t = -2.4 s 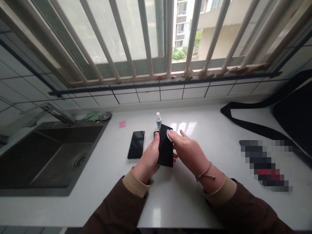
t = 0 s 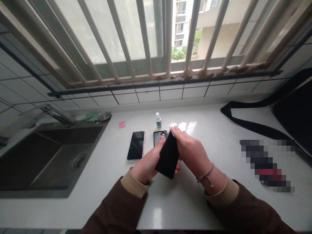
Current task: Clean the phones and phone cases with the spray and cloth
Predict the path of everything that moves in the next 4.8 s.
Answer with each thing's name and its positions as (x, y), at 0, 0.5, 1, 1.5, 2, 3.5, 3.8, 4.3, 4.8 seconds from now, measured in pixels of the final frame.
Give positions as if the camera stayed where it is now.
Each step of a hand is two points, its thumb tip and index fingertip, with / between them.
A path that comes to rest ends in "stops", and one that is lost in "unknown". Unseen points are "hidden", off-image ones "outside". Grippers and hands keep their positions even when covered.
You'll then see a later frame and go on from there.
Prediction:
silver-backed smartphone: (168, 155) (167, 160) (161, 147) (160, 142) (147, 138) (166, 148) (168, 153) (168, 165) (168, 160)
gray cleaning cloth: (172, 131) (175, 132) (181, 136) (172, 135) (164, 143) (178, 137) (181, 137) (172, 139) (165, 140)
left hand: (164, 137)/(179, 146) (167, 142)/(180, 159) (157, 133)/(173, 143) (153, 133)/(168, 137) (135, 130)/(152, 128) (159, 134)/(174, 143) (165, 138)/(179, 150) (166, 140)/(182, 160) (159, 134)/(177, 137)
right hand: (178, 140)/(169, 129) (177, 132)/(171, 129) (183, 129)/(178, 127) (171, 136)/(165, 132) (164, 147)/(157, 142) (178, 132)/(174, 131) (179, 132)/(174, 131) (175, 140)/(168, 138) (168, 153)/(160, 154)

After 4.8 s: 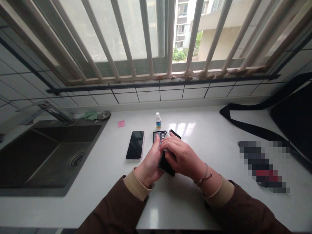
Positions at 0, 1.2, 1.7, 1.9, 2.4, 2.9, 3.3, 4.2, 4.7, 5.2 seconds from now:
silver-backed smartphone: (167, 160) (156, 139) (155, 134) (161, 135) (171, 147) (167, 149) (165, 151) (161, 147) (164, 150) (157, 147)
gray cleaning cloth: (165, 140) (164, 150) (175, 143) (174, 142) (179, 138) (177, 141) (184, 133) (158, 147) (187, 126) (164, 139)
left hand: (159, 134)/(177, 137) (146, 132)/(163, 134) (162, 135)/(163, 133) (168, 142)/(160, 133) (169, 140)/(170, 135) (158, 135)/(179, 141) (158, 135)/(179, 145) (155, 131)/(170, 138) (157, 134)/(177, 143) unknown
right hand: (168, 152)/(160, 153) (170, 163)/(165, 167) (179, 140)/(174, 144) (177, 139)/(172, 143) (178, 134)/(174, 134) (175, 135)/(172, 135) (188, 128)/(184, 126) (166, 154)/(153, 152) (188, 128)/(186, 121) (170, 145)/(158, 140)

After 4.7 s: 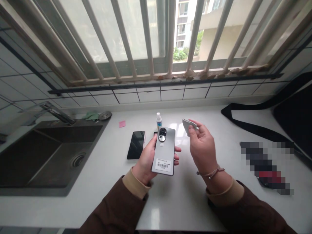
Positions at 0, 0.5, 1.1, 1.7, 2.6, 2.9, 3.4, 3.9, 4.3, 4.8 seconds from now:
silver-backed smartphone: (164, 151) (157, 147) (150, 144) (166, 154) (151, 141) (152, 142) (152, 143) (159, 142) (169, 143) (171, 144)
gray cleaning cloth: (188, 127) (164, 140) (154, 163) (177, 132) (177, 137) (185, 132) stops
black-rimmed phone case: (156, 134) (156, 134) (156, 134) (156, 134) (156, 134) (156, 134) (156, 134) (156, 134) (156, 134) (163, 148)
right hand: (189, 128)/(187, 121) (171, 145)/(159, 140) (163, 162)/(152, 165) (178, 136)/(171, 130) (181, 133)/(175, 131) (188, 126)/(184, 125) (186, 126)/(193, 120) (163, 147)/(160, 136) (172, 134)/(166, 137) unknown

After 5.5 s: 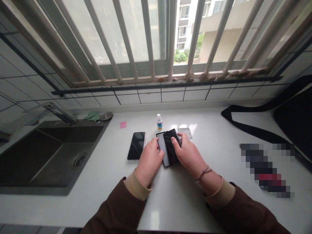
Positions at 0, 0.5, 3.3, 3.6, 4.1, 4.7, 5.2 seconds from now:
silver-backed smartphone: (172, 146) (172, 147) (161, 137) (160, 136) (158, 133) (165, 142) (174, 153)
left hand: (160, 150)/(160, 139) (159, 150)/(162, 147) unknown
right hand: (174, 138)/(177, 135) (173, 141)/(177, 137) (180, 135)/(179, 157) (181, 136)/(179, 156) (163, 150)/(165, 166) (185, 134)/(169, 148) (182, 129)/(173, 140)

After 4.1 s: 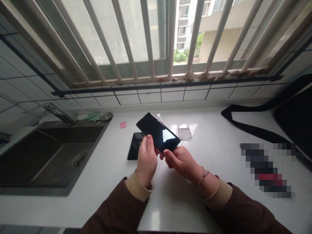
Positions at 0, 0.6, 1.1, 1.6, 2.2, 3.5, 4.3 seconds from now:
silver-backed smartphone: (158, 133) (165, 142) (174, 153) (172, 159) (172, 160) (173, 161) (174, 168)
black phone in pale case: (135, 146) (135, 146) (135, 146) (135, 146) (135, 146) (139, 141) (166, 139)
left hand: (150, 136)/(155, 144) (156, 136)/(158, 147) (169, 143)/(168, 155) (165, 139)/(165, 151) (161, 139)/(163, 145) (145, 142)/(138, 138) (167, 145)/(164, 138)
right hand: (163, 151)/(165, 166) (185, 134)/(169, 148) (182, 129)/(173, 140) (177, 133)/(170, 145) (173, 136)/(170, 144) (176, 142)/(176, 143) (168, 139)/(166, 147)

